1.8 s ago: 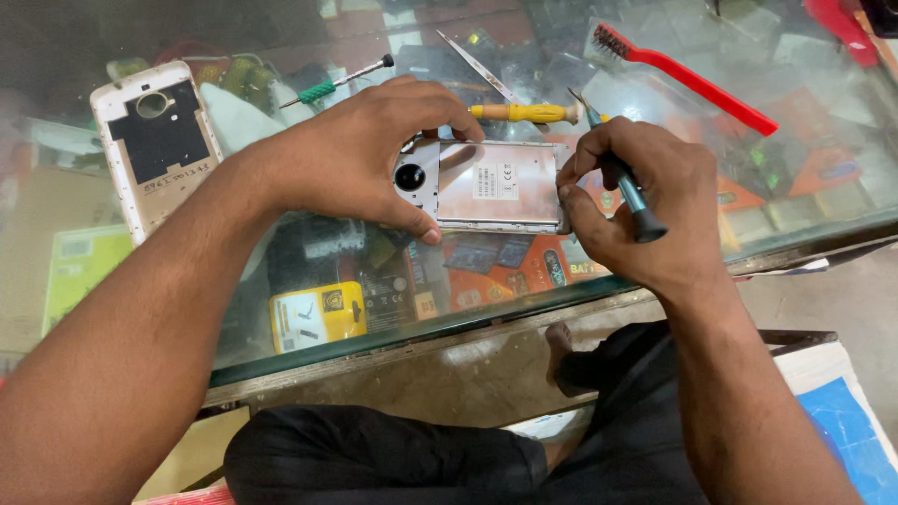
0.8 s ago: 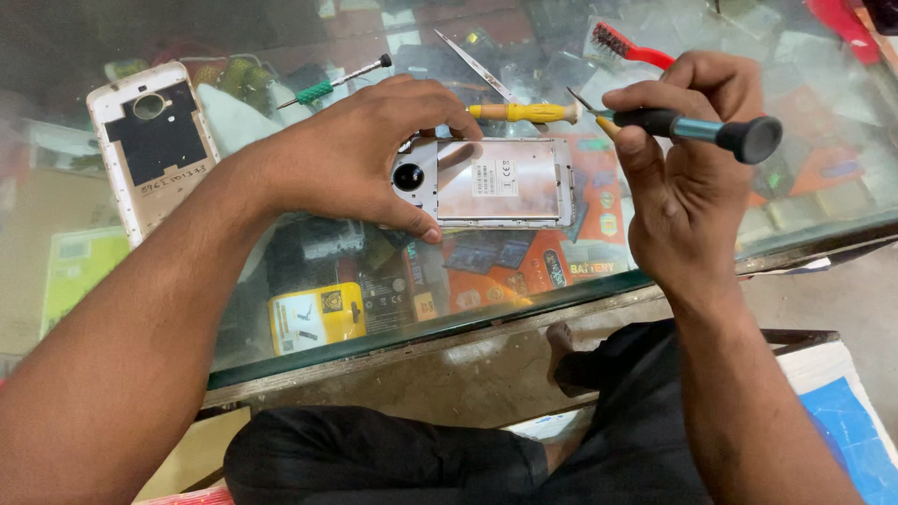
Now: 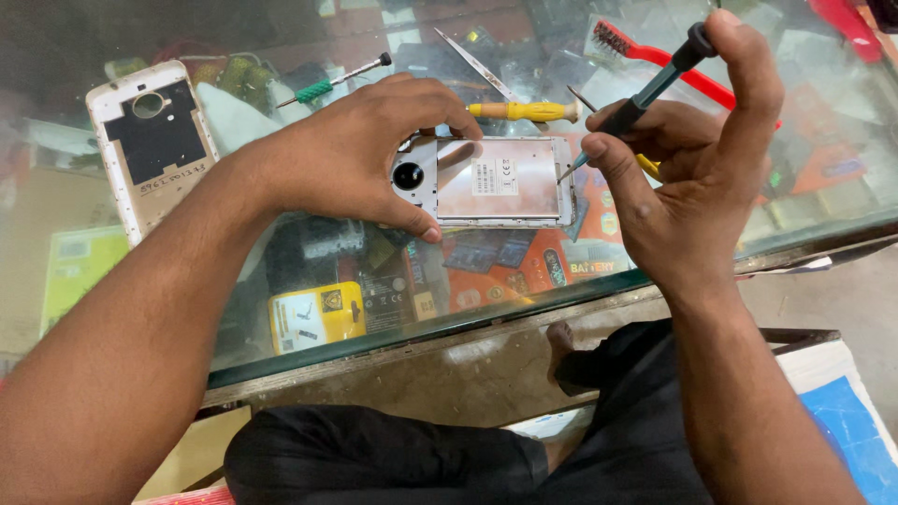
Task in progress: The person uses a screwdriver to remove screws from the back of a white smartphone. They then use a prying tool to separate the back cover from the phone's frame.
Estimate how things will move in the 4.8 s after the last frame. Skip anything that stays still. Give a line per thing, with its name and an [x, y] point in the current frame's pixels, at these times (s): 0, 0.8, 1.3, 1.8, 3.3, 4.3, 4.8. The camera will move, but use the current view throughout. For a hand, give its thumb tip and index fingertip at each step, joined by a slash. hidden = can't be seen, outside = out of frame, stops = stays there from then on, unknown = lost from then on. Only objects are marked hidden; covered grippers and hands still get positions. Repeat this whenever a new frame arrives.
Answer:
black and teal precision screwdriver: [638, 104] [621, 106] [649, 117] stops
right hand: [596, 146]/[718, 58] [571, 154]/[639, 89] [590, 154]/[670, 105] stops

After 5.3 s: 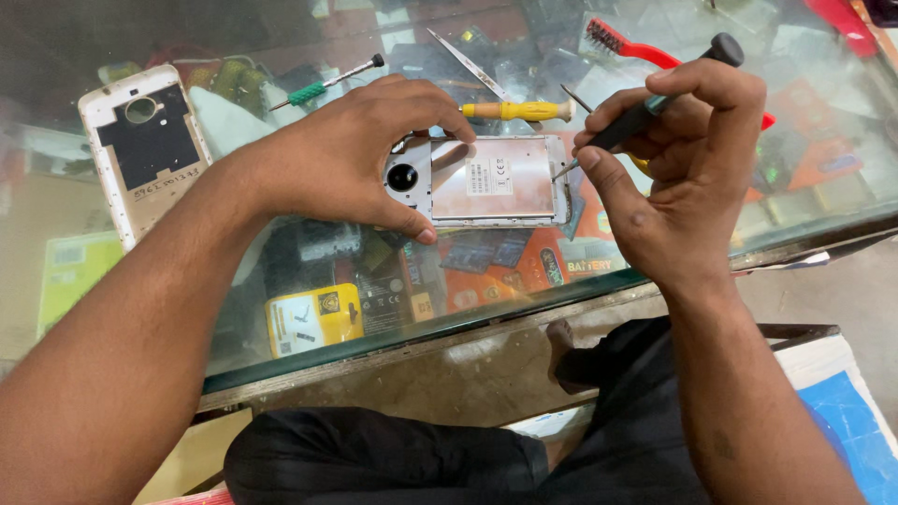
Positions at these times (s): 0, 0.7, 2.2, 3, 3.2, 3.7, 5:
black and teal precision screwdriver: [645, 111] [645, 111] [643, 102] [638, 104] [632, 104] [622, 107] [628, 101]
right hand: [586, 151]/[664, 99] [586, 152]/[663, 101] [595, 148]/[726, 60] [591, 148]/[721, 57] [581, 158]/[708, 63] [576, 158]/[706, 57] [574, 151]/[707, 47]

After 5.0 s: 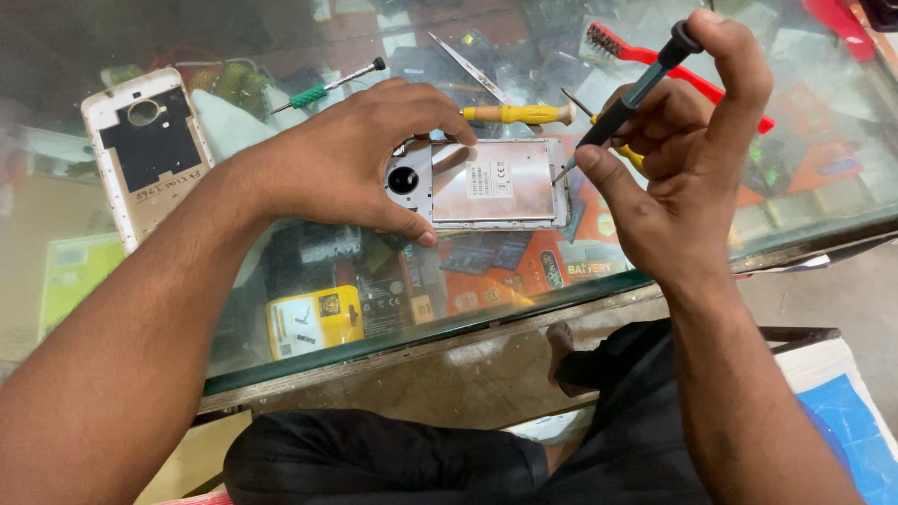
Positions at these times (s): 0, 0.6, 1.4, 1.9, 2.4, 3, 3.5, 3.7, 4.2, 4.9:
black and teal precision screwdriver: [624, 105] [611, 108] [624, 96] [636, 97] [632, 101] [622, 107] [615, 114] [616, 113] [610, 118] [616, 108]
right hand: [572, 153]/[702, 52] [565, 167]/[686, 57] [576, 158]/[707, 28] [597, 150]/[721, 45] [596, 147]/[717, 43] [577, 155]/[702, 53] [571, 170]/[691, 57] [579, 158]/[689, 61] [561, 159]/[687, 51] [571, 165]/[687, 56]

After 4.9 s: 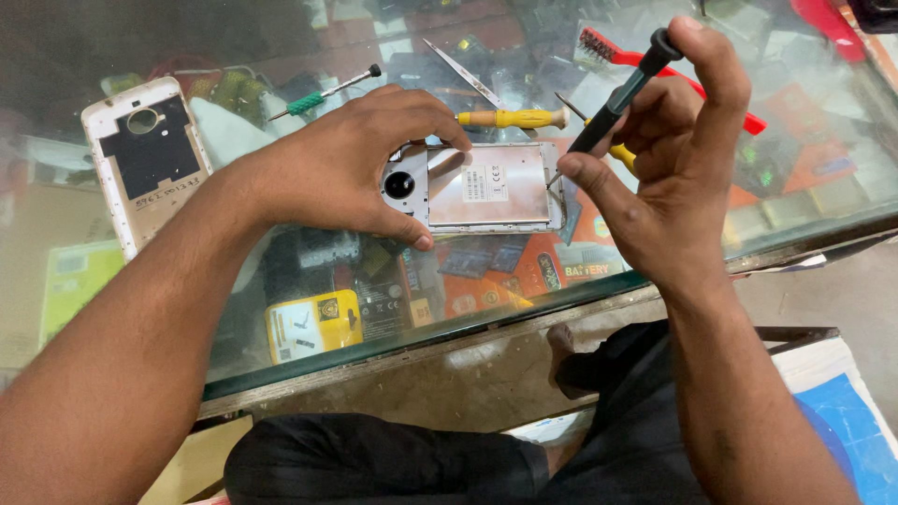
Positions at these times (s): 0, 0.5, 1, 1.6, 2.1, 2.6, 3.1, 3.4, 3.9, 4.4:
black and teal precision screwdriver: [613, 111] [618, 108] [615, 106] [623, 106] [635, 104] stops
right hand: [569, 168]/[683, 58] [588, 156]/[690, 66] [570, 157]/[696, 28] [600, 148]/[698, 61] [605, 145]/[721, 52] [602, 146]/[713, 53] [601, 145]/[713, 55] [602, 147]/[710, 57] [603, 147]/[721, 55] [599, 149]/[711, 56]

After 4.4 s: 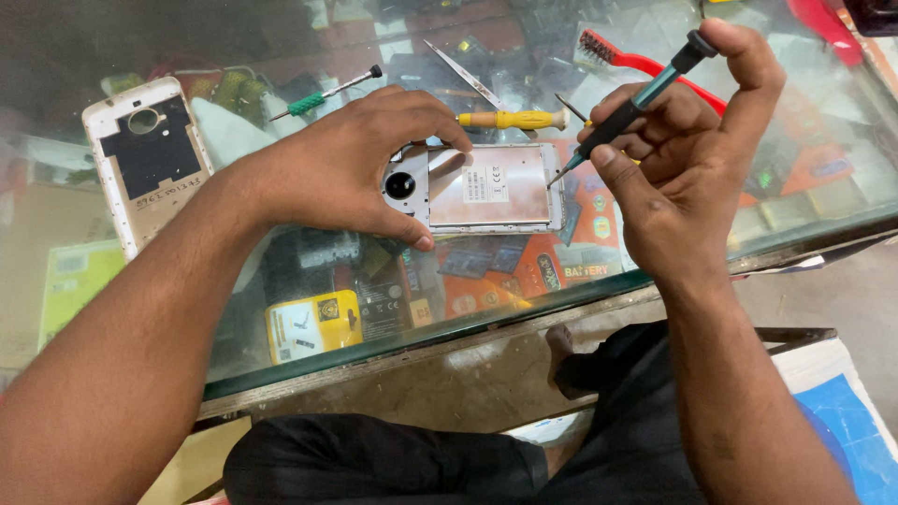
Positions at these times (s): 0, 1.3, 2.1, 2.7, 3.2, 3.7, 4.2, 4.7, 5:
black and teal precision screwdriver: [630, 109] [632, 111] [635, 113] [638, 113] [634, 113] [609, 119] [610, 115] [615, 115] [618, 111]
right hand: [598, 149]/[707, 58] [603, 149]/[709, 65] [604, 150]/[713, 67] [608, 151]/[714, 71] [601, 150]/[713, 67] [565, 155]/[684, 45] [580, 166]/[688, 61] [570, 160]/[694, 48] [575, 161]/[697, 56]

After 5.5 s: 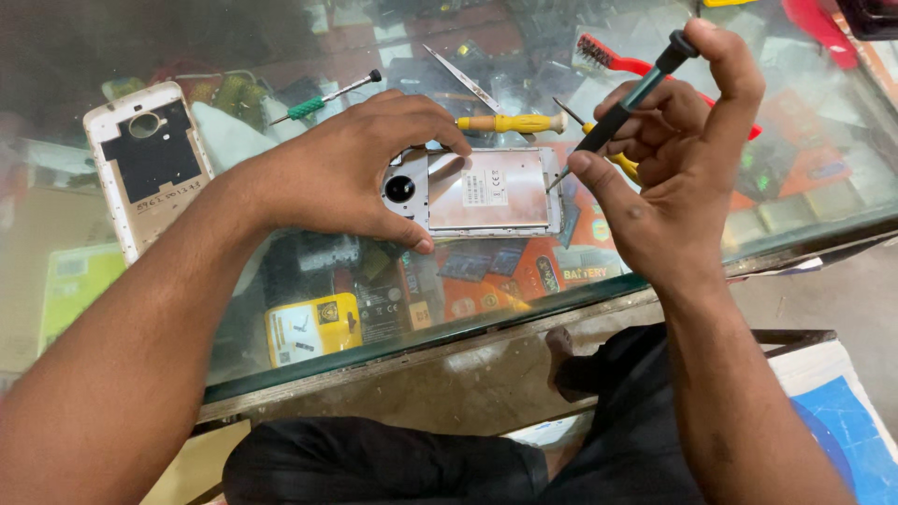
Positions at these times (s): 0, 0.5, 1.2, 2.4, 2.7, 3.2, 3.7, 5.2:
right hand: [576, 162]/[696, 61] [594, 155]/[709, 78] [597, 158]/[710, 74] [589, 161]/[693, 51] [590, 158]/[695, 48] [575, 164]/[693, 61] [586, 157]/[698, 62] [574, 166]/[685, 58]

